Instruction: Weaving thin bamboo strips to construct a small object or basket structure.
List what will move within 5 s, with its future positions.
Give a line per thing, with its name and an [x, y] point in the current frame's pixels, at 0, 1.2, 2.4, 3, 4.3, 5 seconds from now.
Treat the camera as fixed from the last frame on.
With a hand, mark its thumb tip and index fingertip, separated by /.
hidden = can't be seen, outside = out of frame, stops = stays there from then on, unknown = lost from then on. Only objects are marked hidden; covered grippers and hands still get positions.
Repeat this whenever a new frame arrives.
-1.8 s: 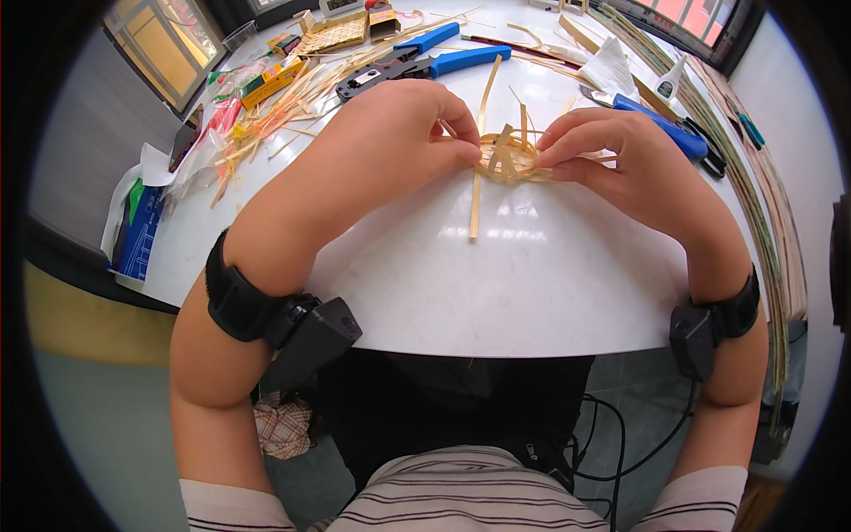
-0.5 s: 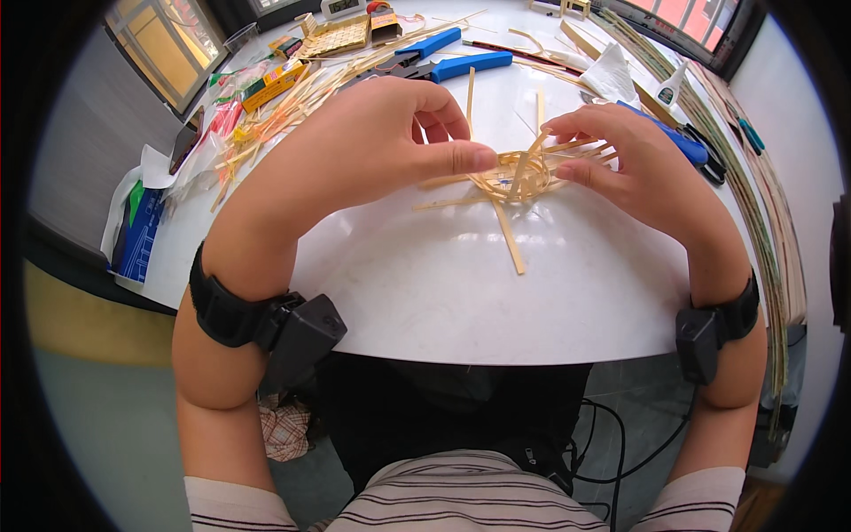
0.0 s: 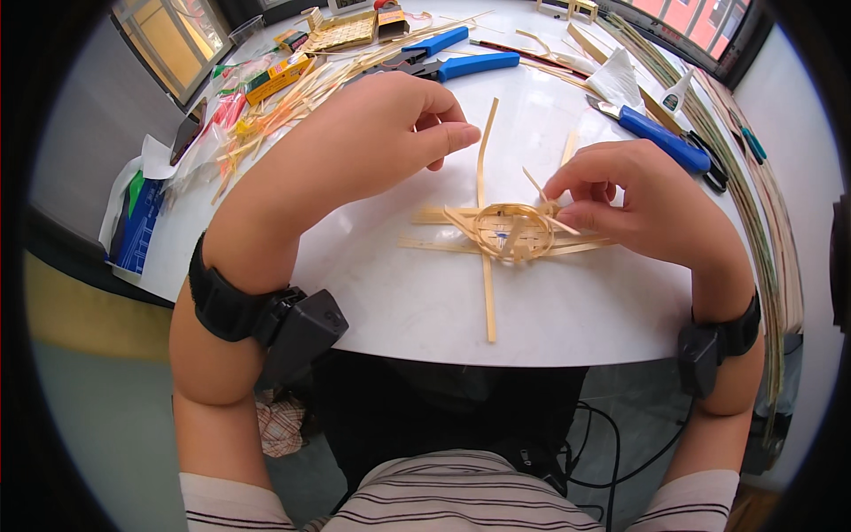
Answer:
partly woven bamboo basket: [513, 233] [501, 208] [525, 149] [534, 186] [529, 186] [532, 206]
left hand: [468, 144]/[442, 142] [459, 155]/[416, 160] [513, 113]/[504, 110] [520, 162]/[510, 156] [510, 151]/[503, 154] [522, 173]/[514, 176]
right hand: [565, 212]/[559, 200] [561, 146]/[550, 119] [584, 125]/[596, 119] [563, 156]/[554, 146] [613, 101]/[568, 106] [547, 177]/[539, 185]

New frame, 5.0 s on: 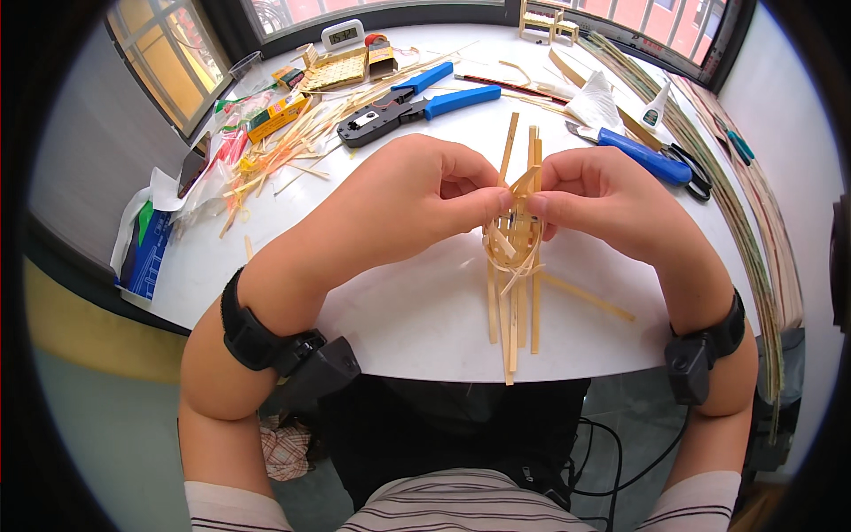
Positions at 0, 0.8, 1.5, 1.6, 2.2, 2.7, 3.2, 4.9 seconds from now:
partly woven bamboo basket: [513, 234] [515, 227] [514, 219] stops
left hand: [501, 205]/[496, 208] [504, 200]/[495, 206] [497, 192]/[488, 200] [497, 193]/[488, 201] [499, 193]/[489, 202] [504, 184]/[495, 194] stops
right hand: [524, 207]/[520, 214] [522, 193]/[528, 203] [529, 189]/[524, 201] [528, 189]/[523, 200] [527, 186]/[521, 200] [532, 170]/[522, 186] [530, 176]/[525, 190] [529, 177]/[524, 189]

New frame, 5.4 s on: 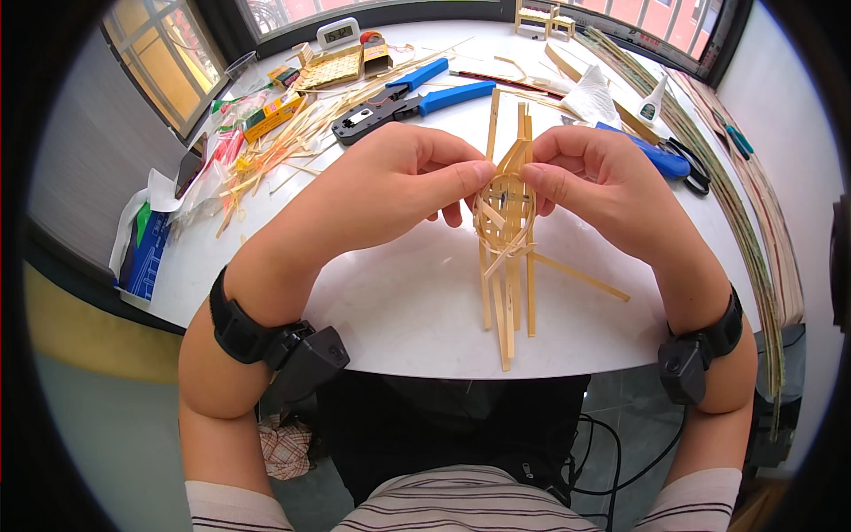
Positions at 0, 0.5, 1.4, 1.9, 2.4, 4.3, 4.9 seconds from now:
left hand: [497, 176]/[494, 193] [496, 177]/[493, 194] [496, 178]/[489, 199] [495, 178]/[488, 200] [495, 177]/[487, 200] [497, 186]/[496, 198] [488, 196]/[485, 201]

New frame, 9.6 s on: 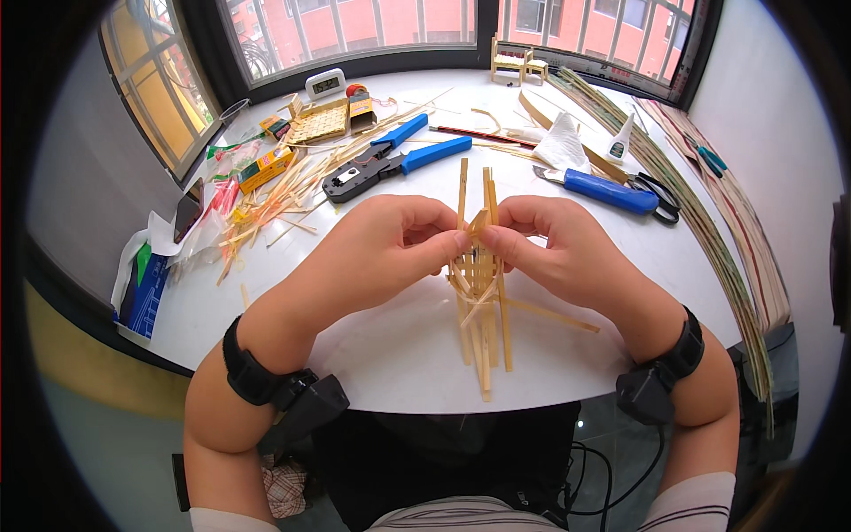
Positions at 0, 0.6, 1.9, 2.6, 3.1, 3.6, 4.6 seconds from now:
partly woven bamboo basket: [476, 265] [477, 266] [476, 267] [476, 257] [493, 193] [478, 204] [494, 189]
left hand: [458, 245]/[462, 248] [460, 245]/[462, 248] [467, 242]/[465, 242] [464, 221]/[467, 226] [457, 211]/[448, 182] [464, 247]/[456, 205] [444, 225]/[443, 180]
right hand: [482, 236]/[485, 250] [486, 238]/[483, 248] [482, 234]/[489, 249] [486, 221]/[482, 239] [516, 167]/[502, 170] [505, 185]/[495, 183] [522, 172]/[531, 154]

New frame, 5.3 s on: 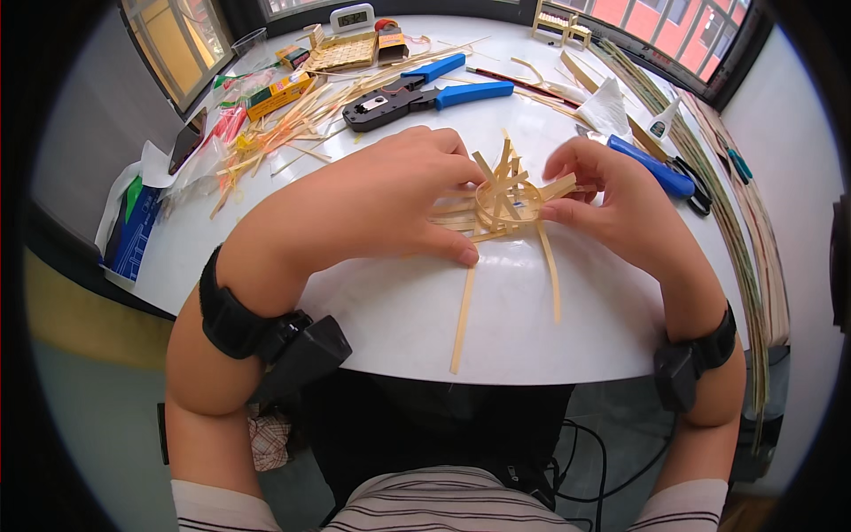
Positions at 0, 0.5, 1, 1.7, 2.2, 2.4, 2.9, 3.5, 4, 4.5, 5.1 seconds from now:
partly woven bamboo basket: [508, 206] [507, 211] [506, 207] [501, 214] [503, 213] [502, 215] [509, 218] [514, 224] [514, 226] [512, 224] [507, 226]
left hand: [464, 260]/[476, 184] [469, 255]/[478, 187] [455, 254]/[463, 191] [456, 255]/[458, 194] [470, 258]/[463, 190] [461, 252]/[456, 189] [471, 234]/[477, 190] [475, 241]/[482, 203] [477, 228]/[471, 207] [478, 234]/[469, 206] [483, 234]/[478, 207]
right hand: [544, 210]/[551, 188] [544, 219]/[534, 194] [544, 216]/[541, 198] [538, 219]/[534, 202] [542, 220]/[538, 199] [544, 219]/[538, 188] [550, 229]/[539, 194] [557, 233]/[554, 205] [550, 227]/[550, 209] [550, 240]/[552, 217] [542, 250]/[536, 237]

